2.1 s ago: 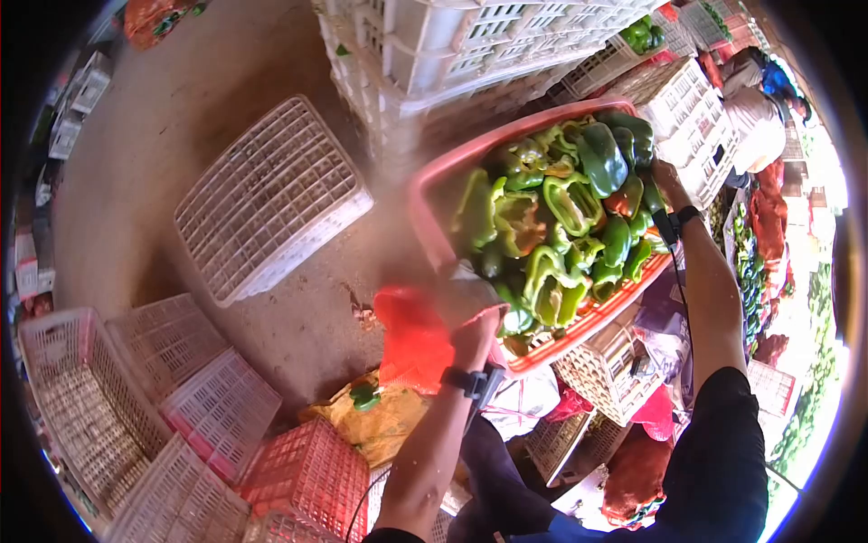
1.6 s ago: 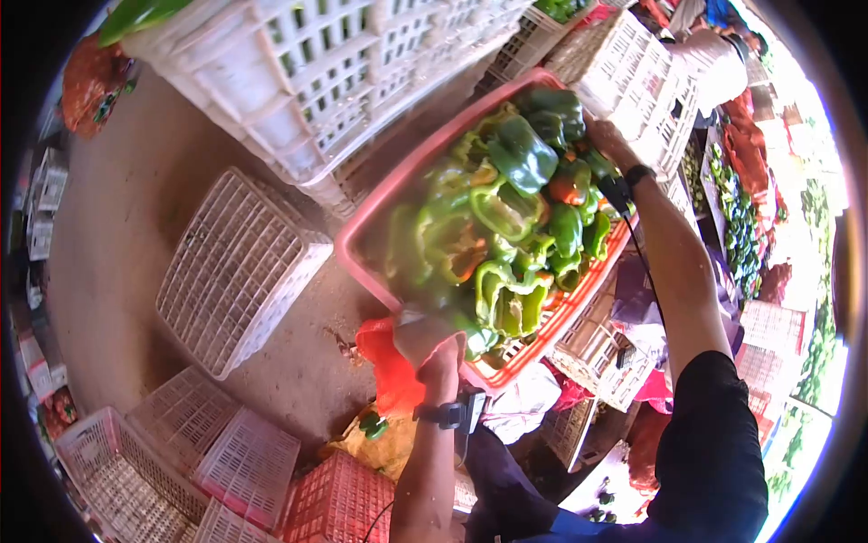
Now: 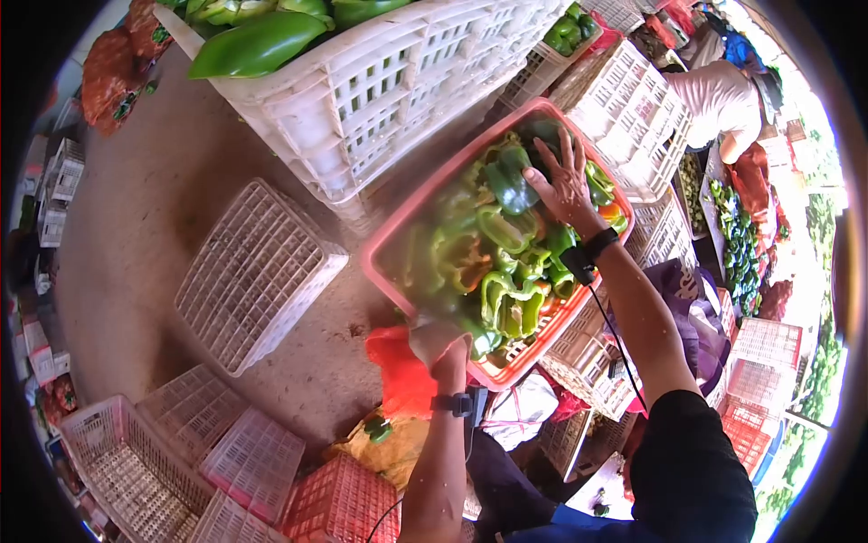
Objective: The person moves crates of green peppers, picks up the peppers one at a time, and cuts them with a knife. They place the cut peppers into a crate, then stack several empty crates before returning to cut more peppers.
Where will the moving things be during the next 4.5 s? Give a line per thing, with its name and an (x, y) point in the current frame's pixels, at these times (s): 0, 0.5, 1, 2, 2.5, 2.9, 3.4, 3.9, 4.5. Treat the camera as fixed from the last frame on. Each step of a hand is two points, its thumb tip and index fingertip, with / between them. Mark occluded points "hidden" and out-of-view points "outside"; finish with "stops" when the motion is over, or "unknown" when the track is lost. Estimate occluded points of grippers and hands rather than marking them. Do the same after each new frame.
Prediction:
pink crate of cut peppers: (499, 242) (494, 249) (501, 253) (498, 260) (496, 249) (483, 266) (476, 358) (476, 358) hidden
left hand: (451, 321)/(449, 331) (457, 316)/(454, 321) (454, 316)/(457, 326) (468, 317)/(464, 325) (464, 298)/(459, 299) (411, 474)/(400, 462) outside outside (585, 536)/(573, 532)
right hand: (523, 176)/(537, 141) (524, 168)/(537, 137) (540, 156)/(548, 127) (510, 179)/(525, 135) (504, 175)/(523, 129) (514, 219)/(523, 178) (470, 516)/(455, 503) outside (448, 531)/(448, 526)

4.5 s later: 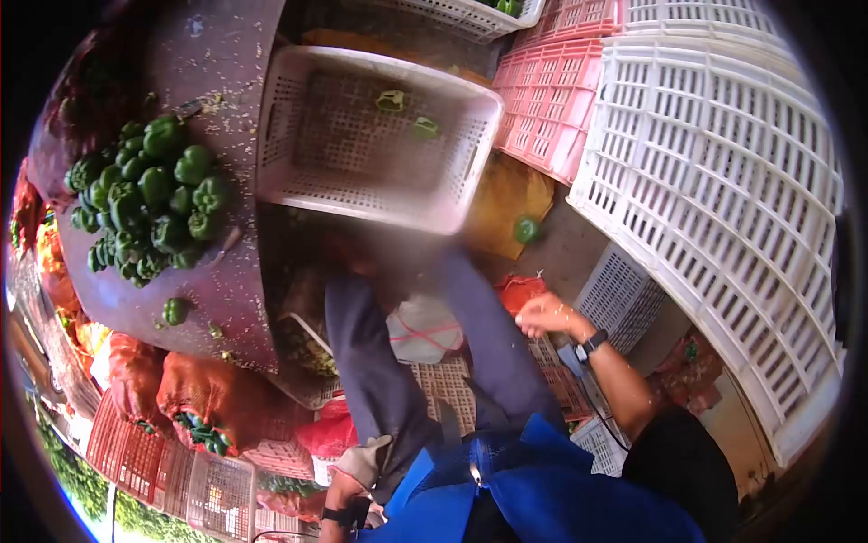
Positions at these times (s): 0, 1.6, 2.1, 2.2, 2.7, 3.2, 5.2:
empty white crate with pink corners: (217, 497) (217, 497) (217, 497) (217, 497) (217, 497) (219, 504) (275, 515)
large green bell pepper: (526, 229) (407, 271) (266, 332) (249, 351) (202, 404) (203, 386) (193, 414)
left hand: (377, 456)/(388, 439) (256, 357)/(271, 350) (201, 441)/(186, 428) (192, 466)/(187, 457) (238, 511)/(240, 508) (230, 539)/(233, 542) outside
right hand: (519, 318)/(519, 322) (272, 351)/(299, 346) (179, 486)/(189, 451) (185, 485)/(184, 452) (204, 458)/(180, 446) (203, 450)/(181, 436) (175, 469)/(166, 446)

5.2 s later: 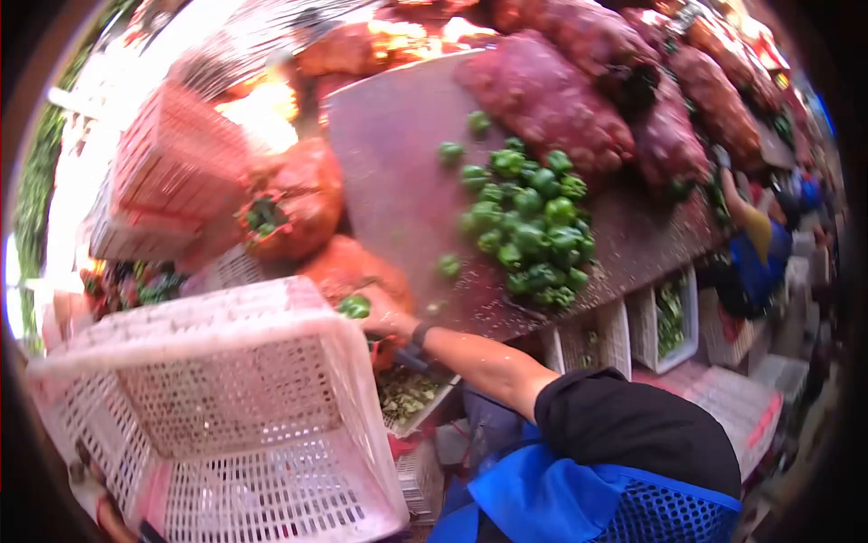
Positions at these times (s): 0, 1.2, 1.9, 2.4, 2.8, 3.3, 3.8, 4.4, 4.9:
empty white crate with pink corners: (224, 421) (645, 295) (653, 237) stops
large green bell pepper: (354, 308) (675, 386) (676, 348) (575, 405) (577, 347) (544, 337) (525, 331) (566, 352) (509, 394)
left hand: (79, 454)/(80, 448) (675, 212)/(677, 210) (607, 277)/(621, 264) (476, 442)/(471, 422) (434, 478)/(427, 471) (467, 426)/(462, 425) (477, 417)/(472, 415) (465, 402)/(461, 394) (478, 402)/(477, 390)
right hand: (352, 327)/(356, 301) (685, 393)/(681, 378) (689, 352)/(681, 339) (595, 395)/(573, 394) (598, 340)/(580, 338) (554, 325)/(539, 331) (543, 325)/(517, 326) (588, 353)/(575, 340) (532, 386)/(506, 384)

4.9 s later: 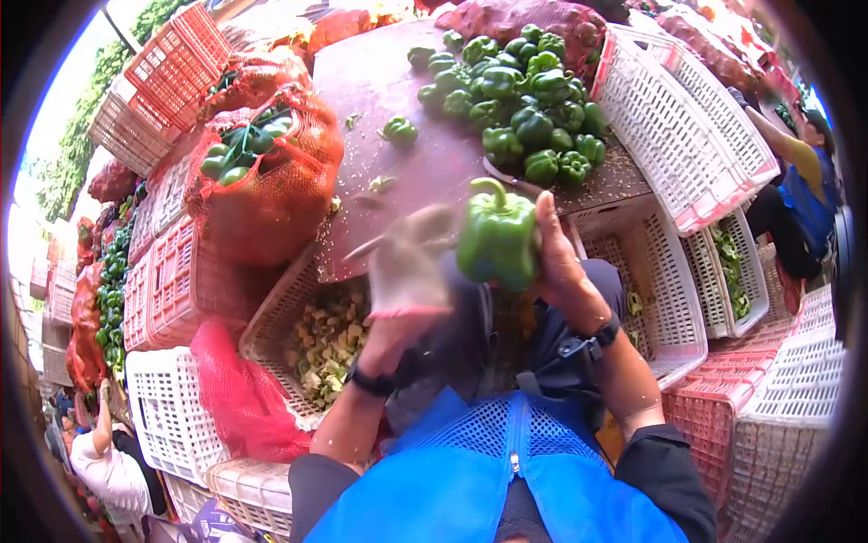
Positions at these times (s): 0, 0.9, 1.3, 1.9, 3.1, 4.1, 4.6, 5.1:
curved knife with wooden handle: (513, 181) (557, 171) (580, 166) (605, 196) (642, 213) (626, 218) (637, 212) (630, 204)
large green bell pepper: (498, 238) (472, 164) (516, 143) (582, 158) (618, 199) (615, 230) (612, 250) (624, 234)
left hand: (418, 243)/(421, 229) (469, 149)/(457, 143) (503, 127)/(501, 121) (569, 132)/(572, 132) (613, 205)/(602, 175) (615, 238)/(620, 231) (610, 246)/(606, 240) (627, 209)/(620, 207)
right hand: (546, 193)/(487, 210) (527, 195)/(526, 189) (586, 182)/(577, 186) (605, 210)/(603, 213) (623, 220)/(636, 189) (625, 240)/(630, 214) (625, 225)/(634, 215) (629, 226)/(638, 205)

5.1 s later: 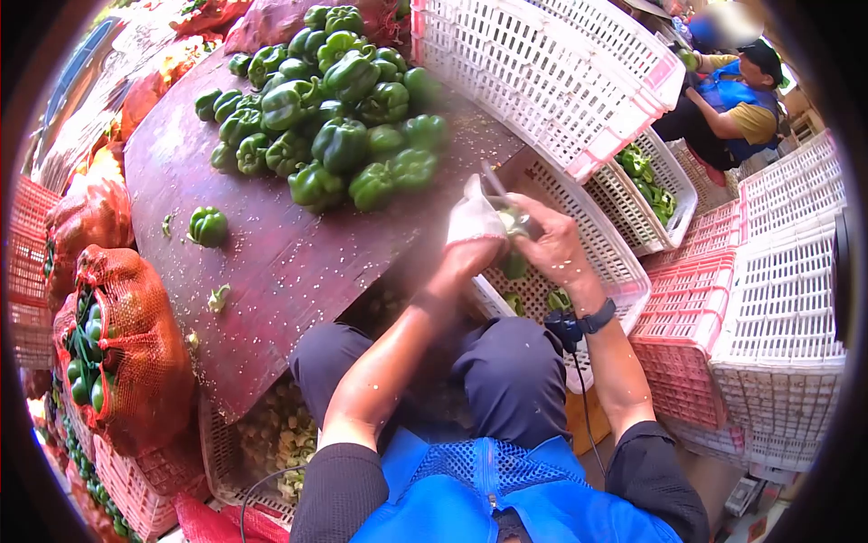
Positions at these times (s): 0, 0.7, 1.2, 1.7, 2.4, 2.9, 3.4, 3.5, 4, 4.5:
curved knife with wooden handle: (505, 198) (416, 165) (469, 181) (482, 207) (492, 176) (490, 182) (588, 208) (574, 221) (492, 208) (499, 197)
green bell pepper: (414, 168) (410, 173) (442, 190) (452, 198) (456, 198) (468, 204) (443, 199) (467, 208) (480, 220) (480, 218)
left hand: (503, 203)/(492, 199) (288, 179)/(274, 169) (443, 178)/(431, 166) (414, 170)/(434, 174) (405, 166)/(442, 184) (452, 237)/(450, 218) (423, 172)/(453, 185) (434, 166)/(469, 184) (476, 223)/(473, 226) (489, 233)/(479, 236)
right hand: (513, 229)/(517, 195) (418, 199)/(430, 155) (447, 213)/(453, 165) (487, 220)/(480, 246) (464, 213)/(470, 179) (466, 218)/(466, 190) (553, 220)/(549, 207) (544, 228)/(557, 201) (491, 227)/(484, 206) (495, 219)/(498, 203)

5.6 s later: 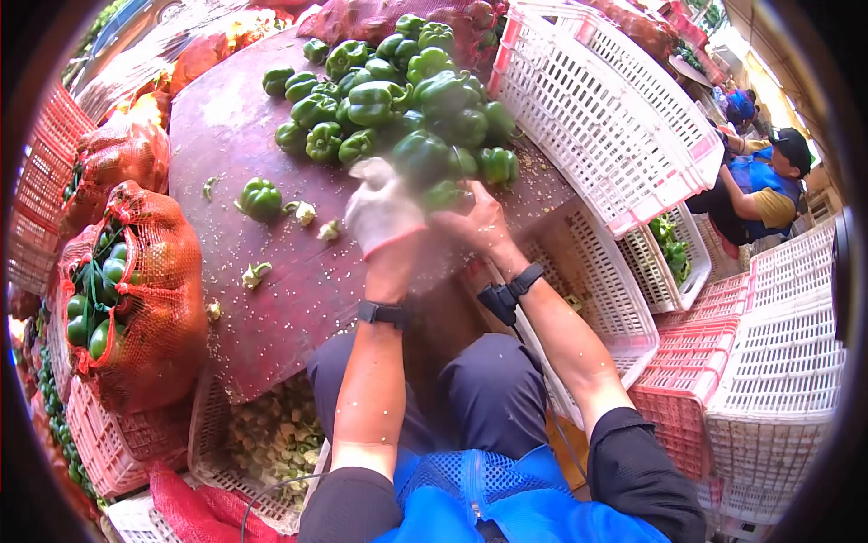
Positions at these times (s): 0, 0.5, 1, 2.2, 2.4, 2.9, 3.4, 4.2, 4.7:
curved knife with wooden handle: hidden (545, 200) (517, 249) (580, 224) (595, 259) (536, 236) (579, 226) (558, 208) (542, 195)
green bell pepper: (442, 197) (484, 221) (484, 227) (522, 245) (513, 237) (521, 256) (514, 267) hidden hidden
green bell pepper: (496, 166) (496, 166) (496, 166) (496, 166) (496, 166) (496, 166) (496, 166) (500, 162) (535, 235)
left hand: (393, 187)/(384, 172) (480, 210)/(477, 207) (451, 199)/(467, 200) (506, 220)/(502, 214) (507, 246)/(505, 238) (523, 252)/(525, 251) (519, 255)/(522, 254) (380, 174)/(362, 158) (526, 224)/(525, 210)
right hand: (437, 214)/(459, 183) (524, 226)/(521, 211) (518, 262)/(517, 282) (547, 240)/(541, 224) (578, 255)/(584, 233) (534, 256)/(533, 238) (552, 237)/(561, 230) (492, 175)/(516, 148) (549, 209)/(530, 242)

